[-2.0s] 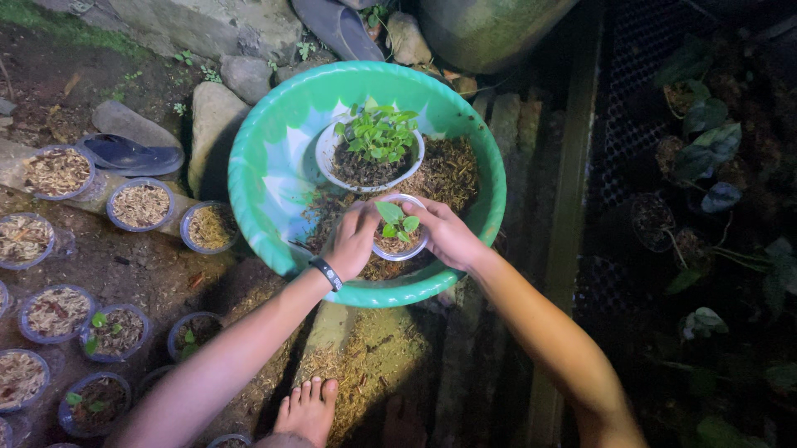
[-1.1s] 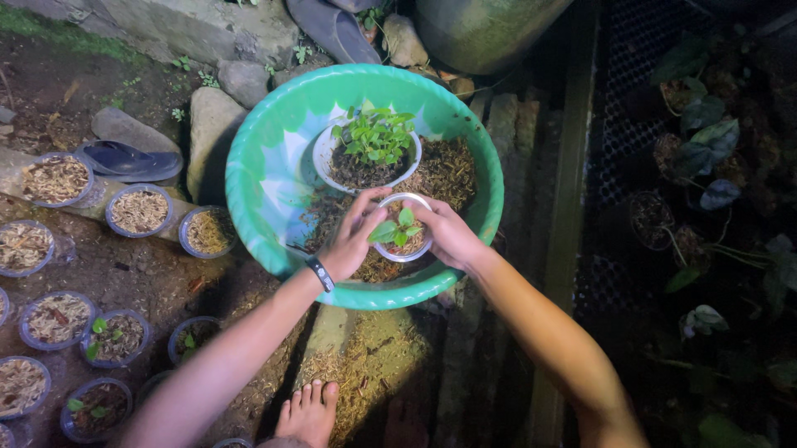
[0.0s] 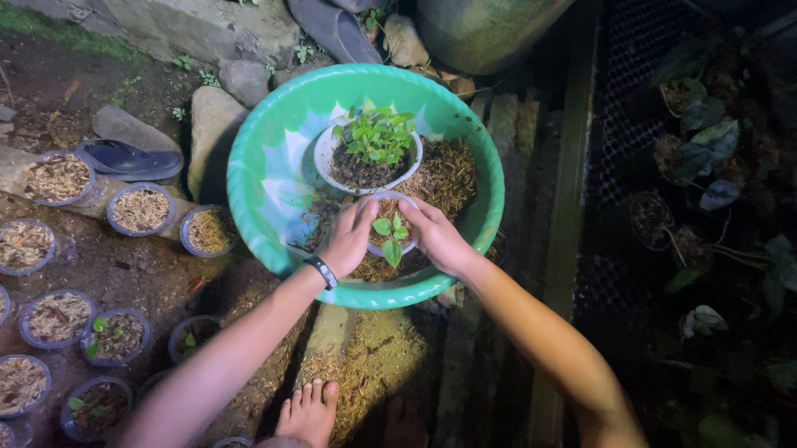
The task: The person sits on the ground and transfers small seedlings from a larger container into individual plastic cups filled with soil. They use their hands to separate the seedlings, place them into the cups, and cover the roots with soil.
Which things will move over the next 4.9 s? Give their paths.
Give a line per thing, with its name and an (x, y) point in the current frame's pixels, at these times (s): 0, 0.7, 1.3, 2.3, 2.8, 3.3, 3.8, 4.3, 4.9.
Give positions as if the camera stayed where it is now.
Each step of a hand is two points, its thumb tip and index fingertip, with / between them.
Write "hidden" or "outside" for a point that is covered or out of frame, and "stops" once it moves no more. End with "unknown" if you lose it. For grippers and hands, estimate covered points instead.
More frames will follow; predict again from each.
clear plastic cup with seedling: (390, 225) (383, 220) (390, 226) (373, 209) (378, 201) (383, 209) (385, 206) stops
left hand: (374, 204)/(379, 203) (367, 201)/(377, 198) (376, 207)/(383, 204) (353, 196)/(367, 190) (374, 210)/(364, 182) (374, 211)/(370, 190) (380, 220)/(372, 185) (382, 220)/(378, 189) (375, 216)/(375, 189)
right hand: (404, 204)/(390, 202) (409, 204)/(391, 194) (402, 206)/(391, 206) (410, 210)/(400, 194) (397, 216)/(392, 190) (389, 224)/(393, 187) (394, 225)/(395, 186) (405, 222)/(405, 196) (405, 220)/(398, 202)

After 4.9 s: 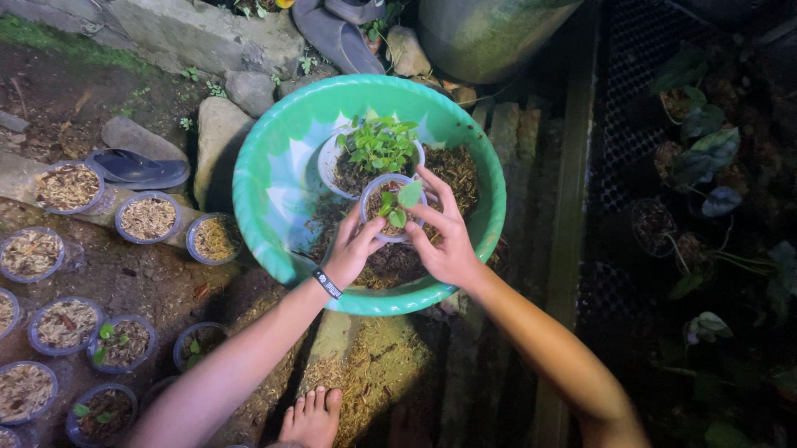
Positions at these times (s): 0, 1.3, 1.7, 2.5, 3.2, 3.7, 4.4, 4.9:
clear plastic cup with seedling: (392, 209) (380, 207) (379, 213) (380, 220) (381, 222) (353, 201) stops
left hand: (379, 221)/(379, 194) (392, 224)/(374, 181) (391, 225)/(378, 186) (388, 225)/(381, 191) (388, 228)/(384, 193) (357, 205)/(354, 177) (351, 205)/(347, 175) (354, 206)/(345, 182)
right hand: (408, 225)/(400, 206) (403, 210)/(397, 201) (398, 212)/(395, 201) (389, 218)/(398, 203) (391, 218)/(397, 204) (391, 233)/(379, 232) (380, 290)/(365, 270) (404, 229)/(397, 215)

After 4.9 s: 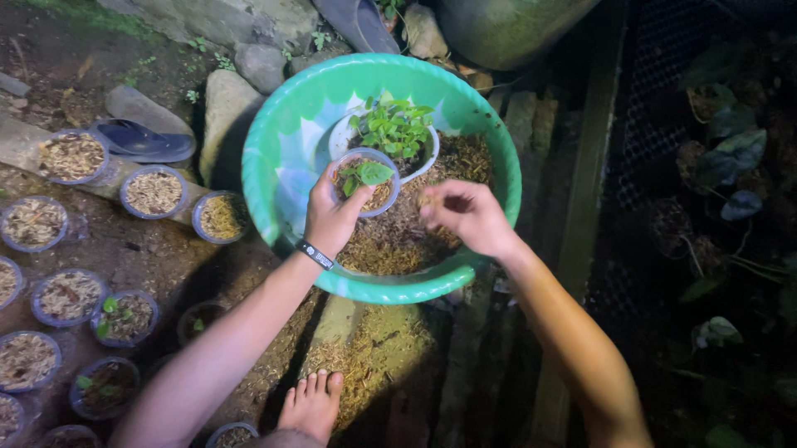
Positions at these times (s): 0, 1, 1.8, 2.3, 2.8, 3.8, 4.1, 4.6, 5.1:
clear plastic cup with seedling: (365, 183) (383, 195) (386, 195) (387, 198) (385, 193) (392, 200) (396, 201) (325, 194) (188, 355)
left hand: (370, 187)/(361, 162) (389, 199)/(382, 171) (389, 198)/(383, 170) (391, 202)/(386, 172) (390, 196)/(381, 168) (404, 214)/(393, 176) (411, 242)/(373, 149) (343, 241)/(304, 139) (220, 381)/(161, 313)
right hand: (419, 213)/(413, 199) (430, 204)/(424, 191) (412, 228)/(402, 207) (413, 219)/(413, 195) (419, 218)/(415, 193) (427, 201)/(421, 183) (426, 198)/(422, 191) (416, 206)/(404, 192) (396, 213)/(397, 218)

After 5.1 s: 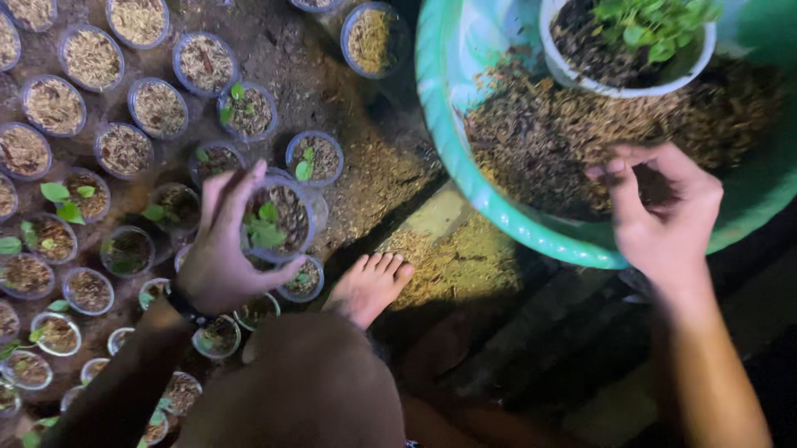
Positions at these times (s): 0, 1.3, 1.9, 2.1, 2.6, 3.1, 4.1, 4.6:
clear plastic cup with seedling: (274, 219) (342, 229) (343, 227) stops
clear plastic cup of pale husk soil: (205, 62) (205, 62) (205, 62) (205, 62) (205, 62) (205, 62) (205, 62) (196, 38)
left hand: (300, 262)/(256, 162) (336, 252)/(355, 200) (338, 257)/(353, 199) (337, 267)/(351, 200) (324, 272)/(332, 220) (330, 213)/(329, 201) (177, 93)/(133, 43) (228, 49)/outside
right hand: (616, 153)/(611, 161) (561, 176)/(564, 159) (590, 167)/(592, 146) (616, 160)/(616, 136) (633, 164)/(627, 143) (590, 135)/(585, 106) (616, 148)/(623, 115) (613, 158)/(620, 132)

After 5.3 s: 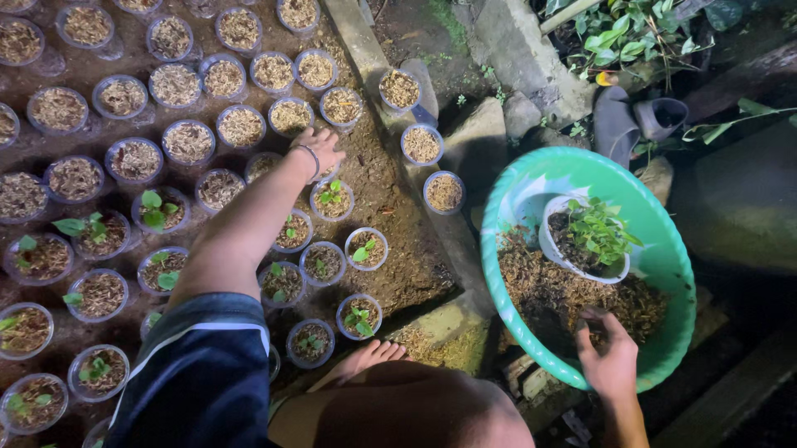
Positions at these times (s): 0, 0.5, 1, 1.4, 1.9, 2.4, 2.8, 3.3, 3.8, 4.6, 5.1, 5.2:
clear plastic cup of yellowish soil: (443, 192) (443, 192) (443, 192) (443, 192) (443, 192) (443, 192) (443, 192) (437, 201) (507, 256) (605, 313) (595, 315) (595, 314)
clear plastic cup of pale husk soil: (323, 163) (328, 157) (347, 165) (338, 161) (329, 162) (323, 162) (322, 169) stops
left hand: (311, 171)/(341, 157) (311, 181)/(348, 146) (338, 194)/(362, 143) (327, 186)/(359, 145) (313, 185)/(349, 156) (312, 175)/(347, 145) (422, 222)/(448, 177) (429, 225)/(457, 186) (494, 292)/(533, 233) (585, 327)/(607, 297) (571, 334)/(580, 300) (575, 331)/(584, 295)
right hand: (581, 327)/(585, 314) (581, 330)/(586, 316) (582, 335)/(587, 318) (584, 337)/(589, 321) (589, 337)/(594, 320) (582, 331)/(586, 319) (579, 332)/(580, 324) (582, 328)/(581, 317) (577, 329)/(586, 305) (590, 334)/(612, 305) (585, 343)/(603, 306) (584, 342)/(604, 304)

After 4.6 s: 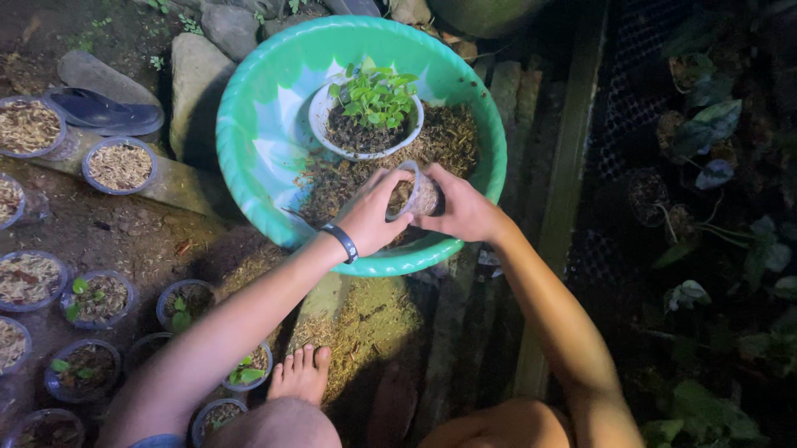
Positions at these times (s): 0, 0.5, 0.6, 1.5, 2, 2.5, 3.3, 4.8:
clear plastic cup of yellowish soil: (412, 195) (410, 201) (409, 200) (407, 202) (394, 204) (392, 218) (376, 227) (365, 219)
left hand: (409, 218)/(408, 177) (408, 230)/(398, 191) (408, 225)/(398, 184) (406, 211)/(403, 193) (373, 198)/(384, 175) (366, 189)/(361, 183) (346, 196)/(341, 184) (373, 118)/(366, 113)
right hand: (415, 222)/(417, 180) (418, 232)/(412, 186) (416, 231)/(411, 184) (412, 232)/(401, 175) (406, 227)/(403, 186) (415, 210)/(406, 200) (390, 213)/(394, 197) (401, 151)/(379, 135)

